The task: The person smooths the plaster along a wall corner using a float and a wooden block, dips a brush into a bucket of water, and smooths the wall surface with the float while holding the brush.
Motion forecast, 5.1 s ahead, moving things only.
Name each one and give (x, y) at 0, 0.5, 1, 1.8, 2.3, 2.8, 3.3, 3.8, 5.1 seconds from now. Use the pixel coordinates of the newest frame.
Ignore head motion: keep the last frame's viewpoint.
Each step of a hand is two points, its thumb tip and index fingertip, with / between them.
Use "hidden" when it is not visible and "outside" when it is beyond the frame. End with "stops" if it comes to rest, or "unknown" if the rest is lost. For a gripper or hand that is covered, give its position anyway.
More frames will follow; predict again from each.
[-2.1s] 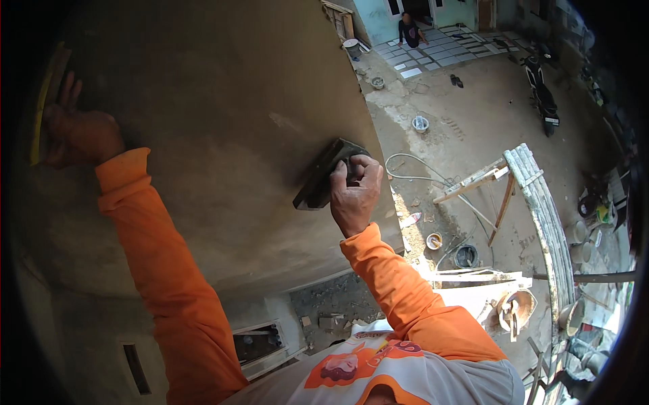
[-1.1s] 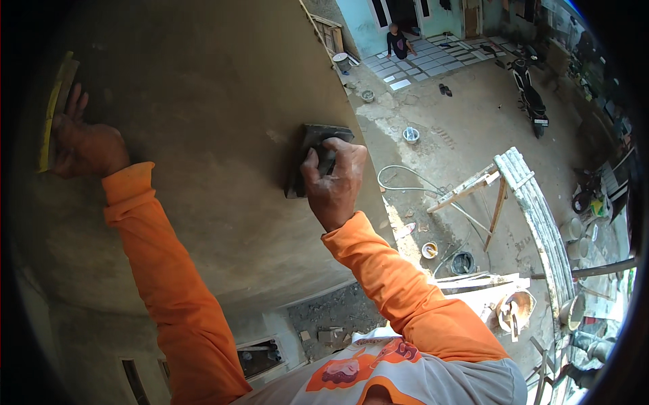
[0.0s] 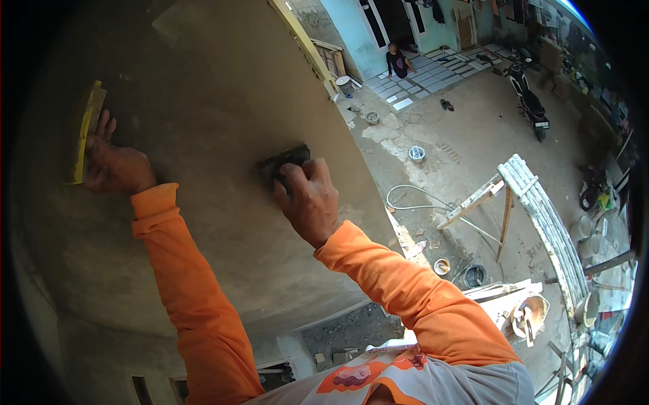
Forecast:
black plastering float: (284, 166) (320, 151) (323, 116) (252, 108) (277, 81) (279, 40) (166, 117) (202, 146) (349, 86)
yellow block-shaped float: (88, 133) (88, 135) (91, 132) (88, 134) (88, 136) (90, 130) (79, 142) (84, 144) (77, 150)
left hand: (88, 128)/(85, 122) (89, 129)/(83, 121) (91, 126)/(87, 119) (89, 133)/(85, 122) (91, 134)/(88, 121) (95, 128)/(82, 132) (85, 142)/(83, 125) (86, 142)/(86, 128) (78, 145)/(75, 137)
right hand: (292, 171)/(300, 156) (303, 150)/(316, 136) (322, 104)/(339, 93) (258, 113)/(269, 95) (251, 103)/(258, 84) (257, 43)/(271, 26) (186, 99)/(189, 82) (226, 146)/(216, 128) (337, 50)/(327, 49)

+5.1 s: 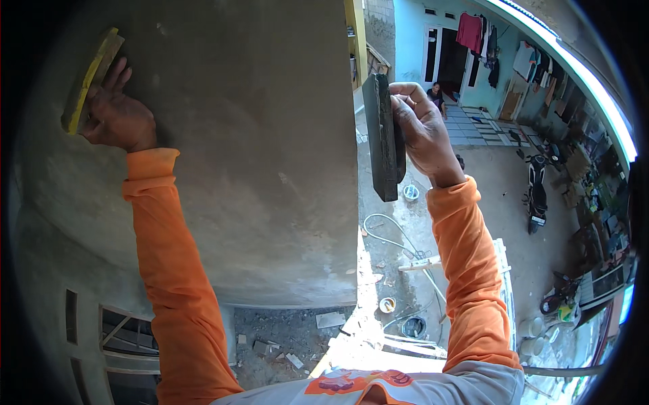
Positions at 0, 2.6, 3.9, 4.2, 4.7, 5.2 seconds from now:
black plastering float: (382, 137) (393, 220) (350, 278) (305, 191) (262, 103) (361, 312)
yellow block-shaped float: (91, 81) (67, 74) (280, 281) (220, 299) (222, 311) (253, 297)
left hand: (94, 79)/(96, 64) (69, 113)/(77, 83) (263, 293)/(281, 268) (210, 307)/(213, 289) (215, 317)/(217, 304) (243, 303)/(246, 281)
right hand: (391, 97)/(382, 89) (403, 205)/(404, 204) (350, 281)/(357, 267) (298, 196)/(304, 186) (256, 117)/(255, 101) (371, 294)/(369, 287)

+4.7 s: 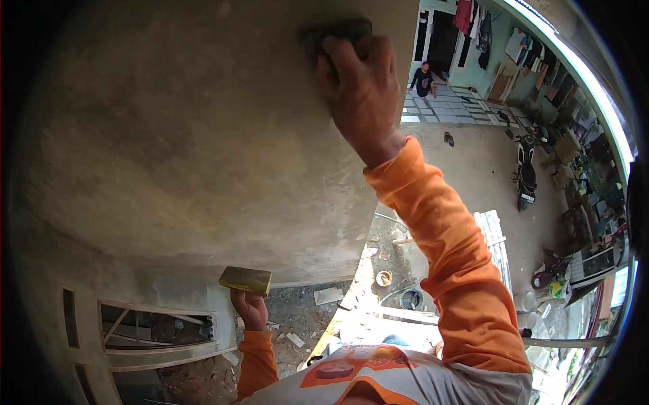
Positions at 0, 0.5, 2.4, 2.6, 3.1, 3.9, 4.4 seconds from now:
black plastering float: (335, 46) (389, 268) (389, 270) (371, 252) (361, 204) (369, 162) (367, 171)
yellow block-shaped float: (245, 280) (290, 256) (196, 54) outside hidden hidden hidden
left hand: (238, 288)/(240, 274) (280, 263)/(281, 239) (208, 77)/(209, 50) outside unknown
right hand: (323, 58)/(330, 42) (398, 249)/(395, 243) (413, 245)/(402, 231) (391, 234)/(389, 220) (364, 204)/(383, 194) (374, 159)/(397, 156) (374, 170)/(393, 166)

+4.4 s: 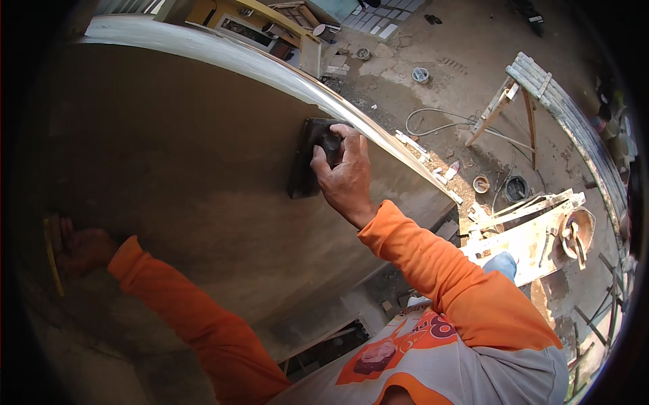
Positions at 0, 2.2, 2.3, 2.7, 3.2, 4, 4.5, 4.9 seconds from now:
black plastering float: (314, 157) (343, 127) (346, 126) (313, 111) (356, 109) (344, 124) (422, 177) (461, 192)
yellow block-shaped float: (53, 255) hidden hidden hidden (57, 272) (52, 276) (120, 279) (249, 269)
right hand: (320, 149)/(336, 127) (335, 104)/(334, 101) (340, 105)/(339, 101) (304, 81)/(296, 77) (340, 92)/(338, 89) (338, 106)/(332, 101) (433, 148)/(414, 143) (471, 162)/(450, 163)

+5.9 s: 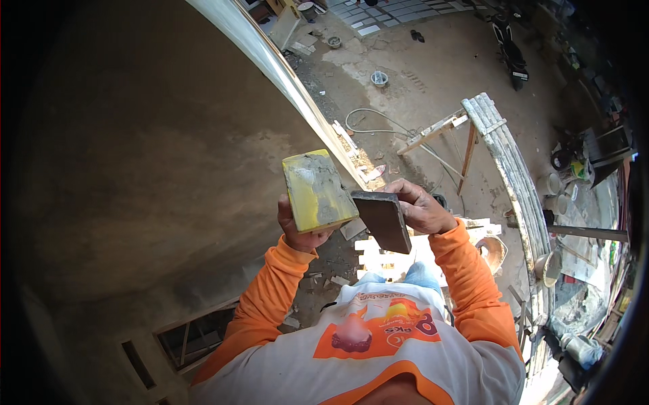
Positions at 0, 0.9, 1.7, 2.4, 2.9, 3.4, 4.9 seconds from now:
black plastering float: (383, 220) (363, 179) (279, 129) (241, 156) (264, 99) (222, 137) (293, 84)
yellow block-shaped float: (317, 190) (320, 201) hidden hidden hidden (24, 181) hidden
left hand: (279, 190)/(310, 179) (277, 209)/(320, 182) unknown
right hand: (397, 203)/(384, 192) (370, 197)/(371, 177) (294, 120)/(311, 114) (258, 135)/(271, 127) (281, 88)/(300, 81) (222, 136)/(228, 120) (276, 55)/(272, 53)

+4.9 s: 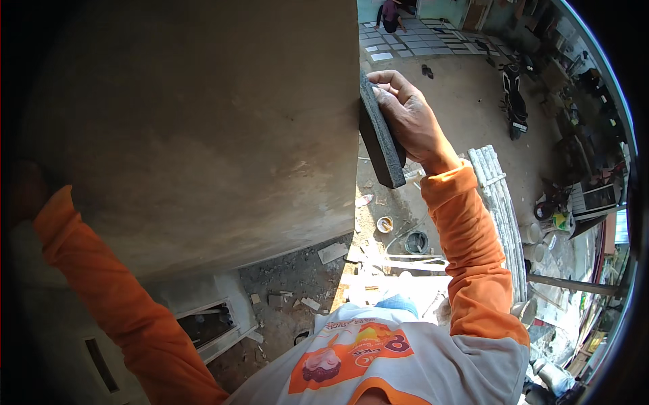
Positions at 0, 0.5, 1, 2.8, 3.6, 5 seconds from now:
black plastering float: (380, 130) (360, 155) (335, 169) (366, 170) (342, 151) (376, 143)
right hand: (373, 86)/(362, 79) (362, 137)/(367, 134) (359, 166)/(371, 166) (362, 150)/(362, 149) (357, 142)/(377, 140) (369, 102)/(361, 99)

